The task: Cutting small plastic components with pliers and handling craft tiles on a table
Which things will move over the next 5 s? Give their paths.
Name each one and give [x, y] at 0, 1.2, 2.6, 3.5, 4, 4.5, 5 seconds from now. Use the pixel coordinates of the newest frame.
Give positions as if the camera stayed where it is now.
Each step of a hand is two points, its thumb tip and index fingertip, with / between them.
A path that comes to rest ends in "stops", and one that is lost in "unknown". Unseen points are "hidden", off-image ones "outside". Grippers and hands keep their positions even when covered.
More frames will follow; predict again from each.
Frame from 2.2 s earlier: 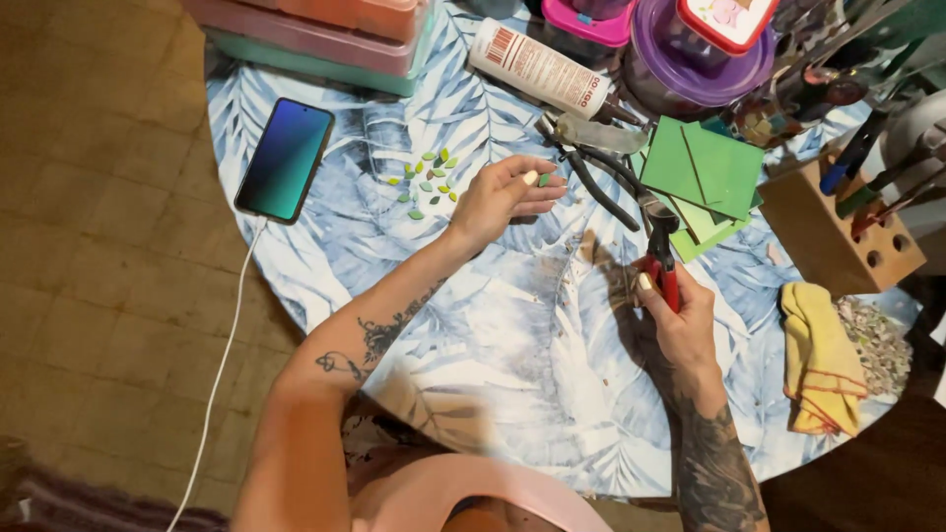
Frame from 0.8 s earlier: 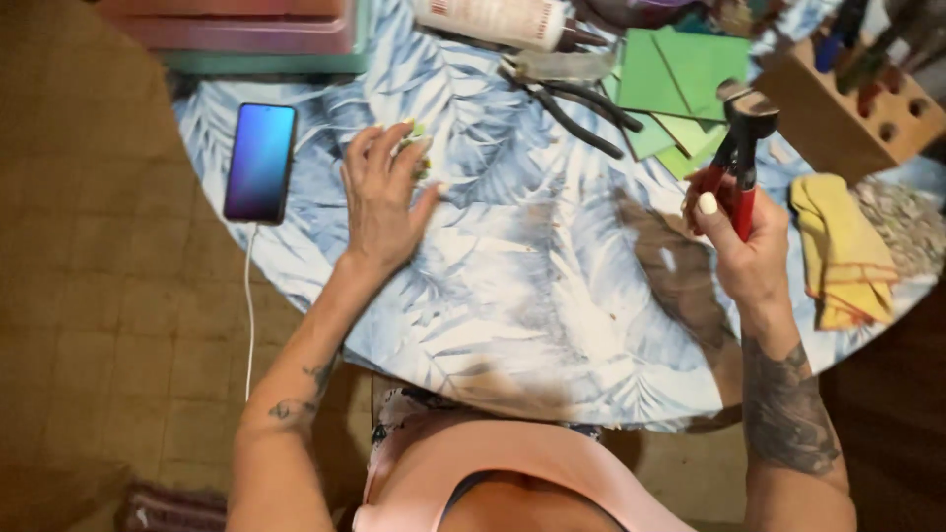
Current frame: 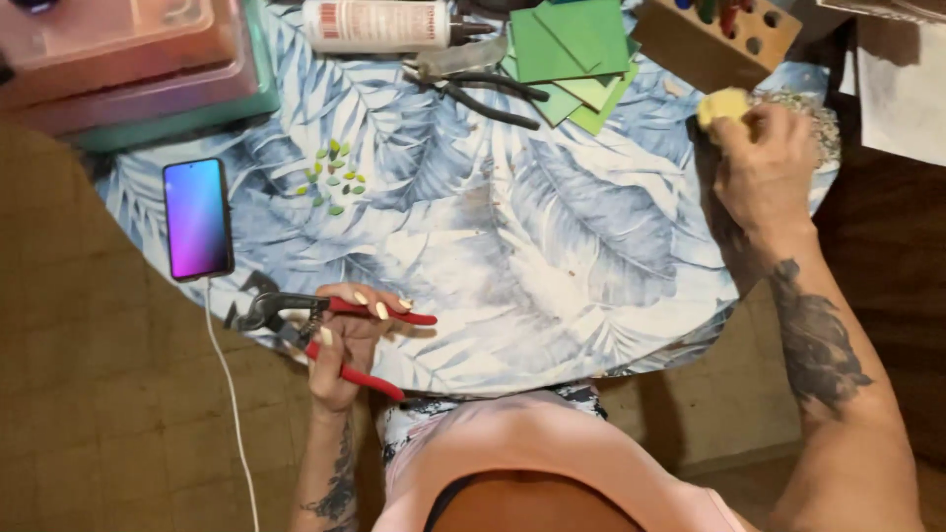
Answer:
red-handled tile nippers: [318, 325] [292, 353] [299, 355] [307, 346] [320, 339] [324, 335] [504, 241]
yellow cloth: [727, 112] [567, 257] [506, 206] [603, 241] [546, 210] [652, 204] [751, 194]
left hand: [325, 333]/[362, 303] [283, 351]/[320, 356] [304, 359]/[331, 358] [311, 357]/[342, 347] [326, 348]/[351, 340] [330, 339]/[355, 332] [558, 254]/[549, 312]
right hand: [728, 149]/[724, 120] [556, 257]/[543, 228] [488, 197]/[476, 166] [590, 292]/[575, 275] [538, 231]/[504, 210] [641, 208]/[615, 181] [514, 326]/[521, 225]

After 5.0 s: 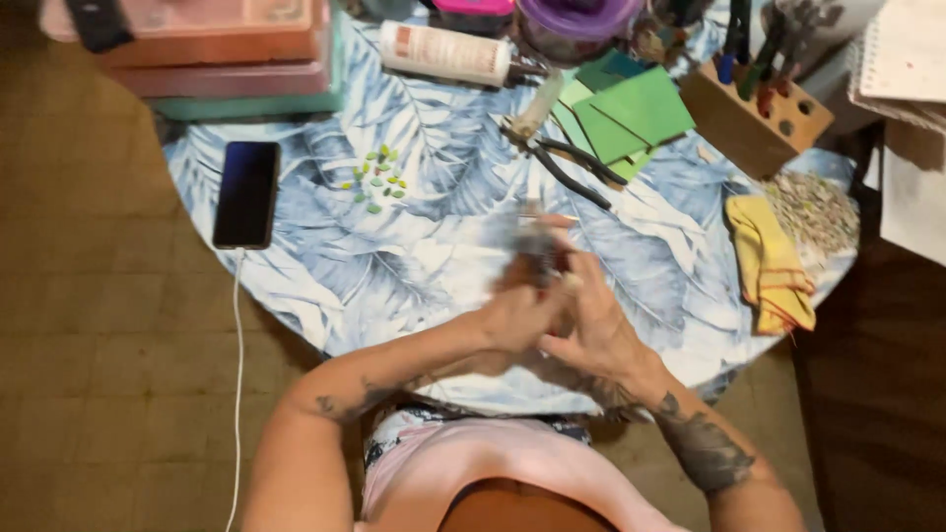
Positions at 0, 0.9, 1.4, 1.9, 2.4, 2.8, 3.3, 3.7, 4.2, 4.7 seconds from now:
red-handled tile nippers: [535, 259] [605, 264] [630, 262] [641, 260] [607, 280] [563, 290] [574, 279] [457, 279] [402, 284] [399, 280]
yellow cloth: [769, 266] [769, 266] [769, 266] [769, 266] [769, 266] [769, 266] [769, 266] [765, 232] [610, 169] [590, 191]
black pliers: [562, 161] [562, 161] [573, 163] [538, 151] [459, 111] [437, 108] stops
translucent glass cutter: [538, 106] [501, 91] [429, 84] stops
left hand: [585, 278]/[565, 334] [474, 88]/[478, 89] [524, 136]/[532, 129] [537, 132]/[534, 124] [438, 114]/[450, 80] [512, 161]/[511, 141] [624, 351]/[646, 267] [496, 293]/[512, 275] [436, 292]/[457, 273] [434, 292]/[453, 273]
right hand: [530, 341]/[554, 246] [598, 314]/[631, 248] [609, 306]/[651, 250] [614, 312]/[657, 250] [597, 321]/[632, 259] [567, 340]/[598, 264] [550, 350]/[611, 275] [744, 247]/[752, 221] [593, 186]/[583, 170] [576, 217]/[559, 181]

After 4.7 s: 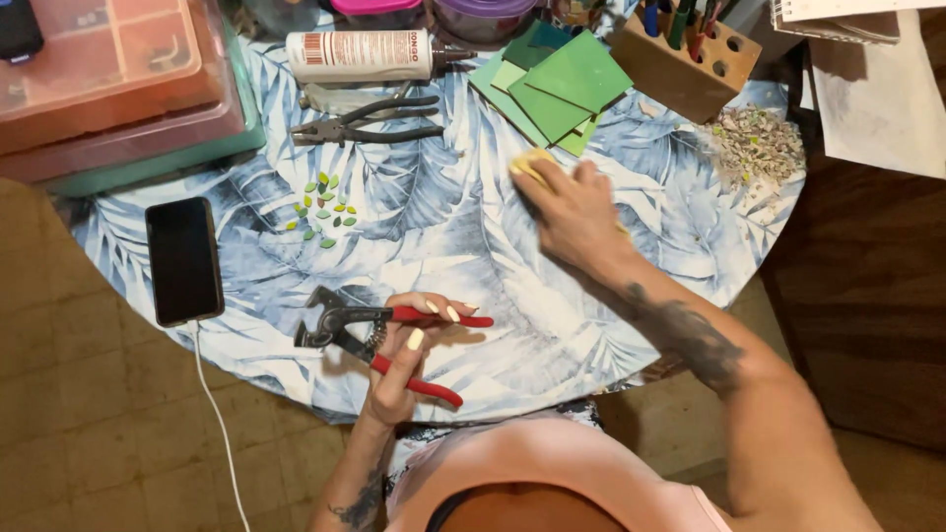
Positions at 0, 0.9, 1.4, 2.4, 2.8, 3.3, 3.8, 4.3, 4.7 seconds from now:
red-handled tile nippers: [375, 335] [537, 250] [620, 206] [619, 218] [619, 215] [618, 215] [619, 216] [619, 202] [638, 209]
yellow cloth: [547, 180] [732, 191] stops
dark teal tile strip: [529, 49] [529, 49] [529, 49] hidden hidden hidden [546, 41] [485, 122] [520, 211]
left hand: [416, 340]/[431, 311] [607, 272]/[563, 267] [546, 132]/[544, 123] [562, 41]/[567, 47] [566, 38]/[574, 32] [549, 43]/[558, 28] [570, 20]/[568, 34] [493, 171]/[502, 138] [524, 248]/[521, 247]
right hand: [539, 210]/[514, 178] [563, 299]/[571, 219] [639, 256]/[651, 188] [637, 266]/[648, 200] [636, 267]/[647, 202] [634, 266]/[646, 201] [639, 268]/[650, 203] [629, 251]/[654, 193] [508, 219]/[525, 156]

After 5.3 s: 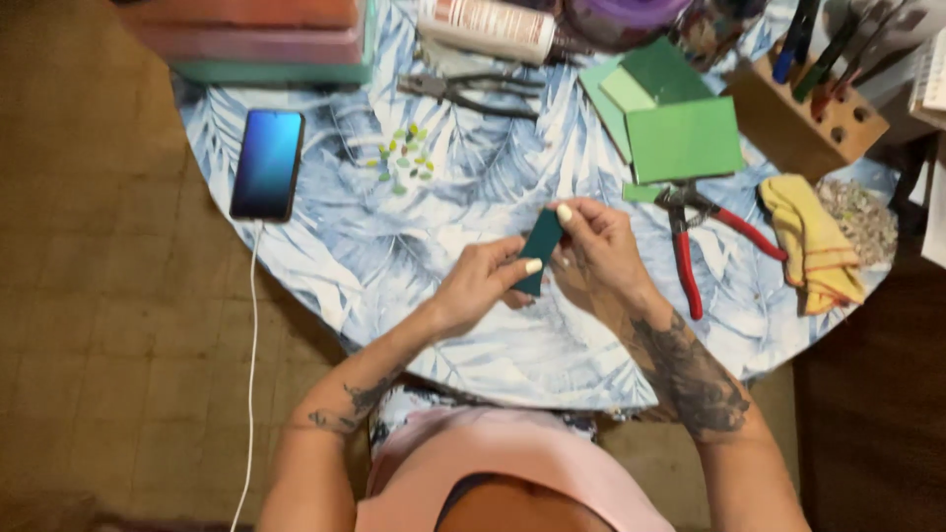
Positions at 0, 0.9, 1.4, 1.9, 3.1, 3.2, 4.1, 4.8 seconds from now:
red-handled tile nippers: [702, 233] [700, 225] [753, 245] [620, 219] [611, 233] [612, 232] [617, 210] [602, 231]
dark teal tile strip: [538, 250] [535, 249] [524, 215] [530, 226] [532, 235] [533, 234] [516, 231] [524, 237]
left hand: [533, 260]/[541, 259] [527, 252]/[537, 254] [518, 219]/[531, 202] [528, 225]/[537, 214] [533, 232]/[542, 222] [534, 232]/[543, 221] [511, 232]/[514, 226] [521, 239]/[526, 231]
right hand: [561, 209]/[548, 206] [689, 257]/[742, 234] [692, 269]/[697, 239] [652, 255]/[639, 215] [650, 259]/[635, 224] [651, 260]/[635, 224] [646, 248]/[641, 215] [634, 266]/[628, 226]

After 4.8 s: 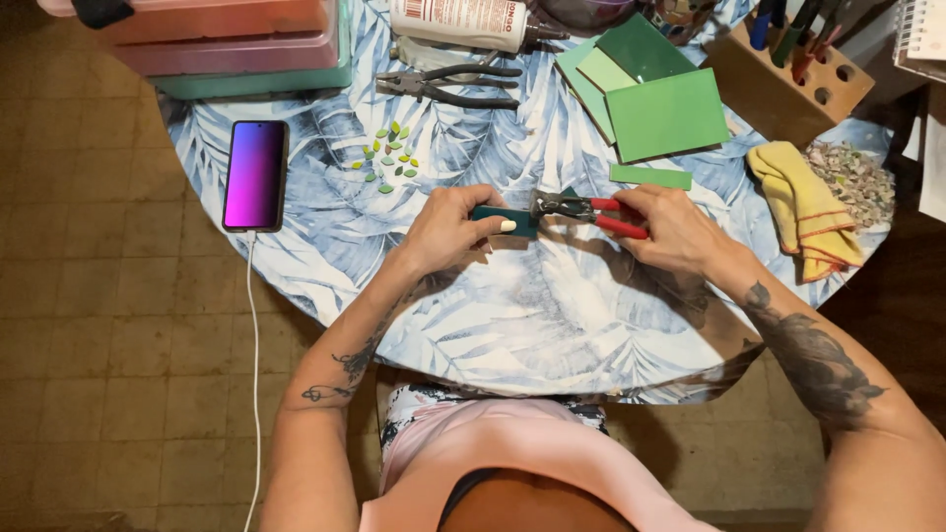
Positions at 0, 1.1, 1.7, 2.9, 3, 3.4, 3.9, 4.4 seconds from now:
red-handled tile nippers: [587, 211] [587, 209] [725, 222] [738, 220] [737, 219] [733, 221] [732, 221] [703, 162]
dark teal tile strip: [504, 222] [498, 220] [621, 111] [644, 40] stops
narrow green tile strip: [650, 176] [650, 176] [650, 176] [650, 176] [650, 176] [684, 159] [649, 134] [641, 119]
left hand: [504, 225]/[508, 217] [504, 223]/[508, 213] [608, 107]/[623, 95] [652, 97]/[669, 84] [670, 182]/[657, 151] [669, 147]/[669, 140] [610, 169]/[618, 151] [547, 196]/[557, 177]
right hand: [621, 244]/[613, 205] [616, 226]/[620, 215] [677, 241]/[663, 250] [688, 243]/[668, 248] [687, 243]/[667, 248] [684, 243]/[663, 245] [682, 242]/[662, 244] [652, 197]/[633, 201]

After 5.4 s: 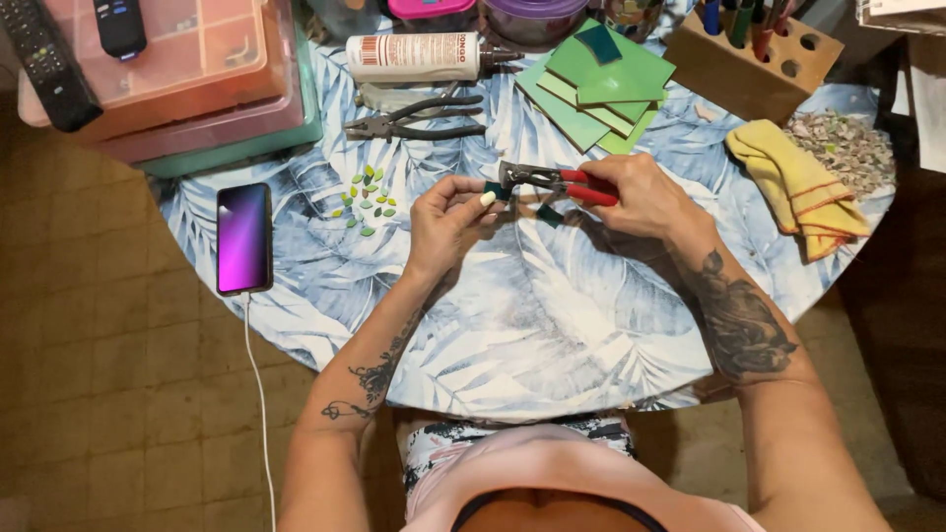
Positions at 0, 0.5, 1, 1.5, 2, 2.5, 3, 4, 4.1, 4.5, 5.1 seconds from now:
red-handled tile nippers: [557, 182] [556, 183] [556, 185] [549, 189] [574, 151] [578, 143] [562, 170] [549, 184] [552, 186] [550, 177] [567, 153]
small teal tile piece: [548, 216] [548, 216] [548, 216] [548, 216] [548, 216] [548, 216] [491, 185] [483, 193] [484, 195] [490, 182] hidden
small teal tile piece: [497, 191] [498, 190] [497, 190] [491, 192] [499, 214] [495, 228] [490, 241] [490, 241] [490, 241] hidden hidden
left hand: [488, 196]/[484, 184] [491, 198]/[486, 187] [490, 196]/[486, 185] [444, 182]/[489, 166] [486, 226]/[517, 202] [542, 219]/[542, 202] [478, 187]/[479, 166] [475, 193]/[478, 179] [474, 192]/[479, 178] [475, 174]/[499, 164] [513, 234]/[519, 214]
right hand: [587, 210]/[576, 180] [586, 211]/[575, 182] [584, 214]/[573, 183] [579, 215]/[573, 187] [599, 180]/[595, 157] [600, 172]/[603, 150] [582, 199]/[576, 166] [580, 215]/[566, 179] [579, 215]/[568, 181] [577, 209]/[566, 180] [585, 188]/[587, 159]

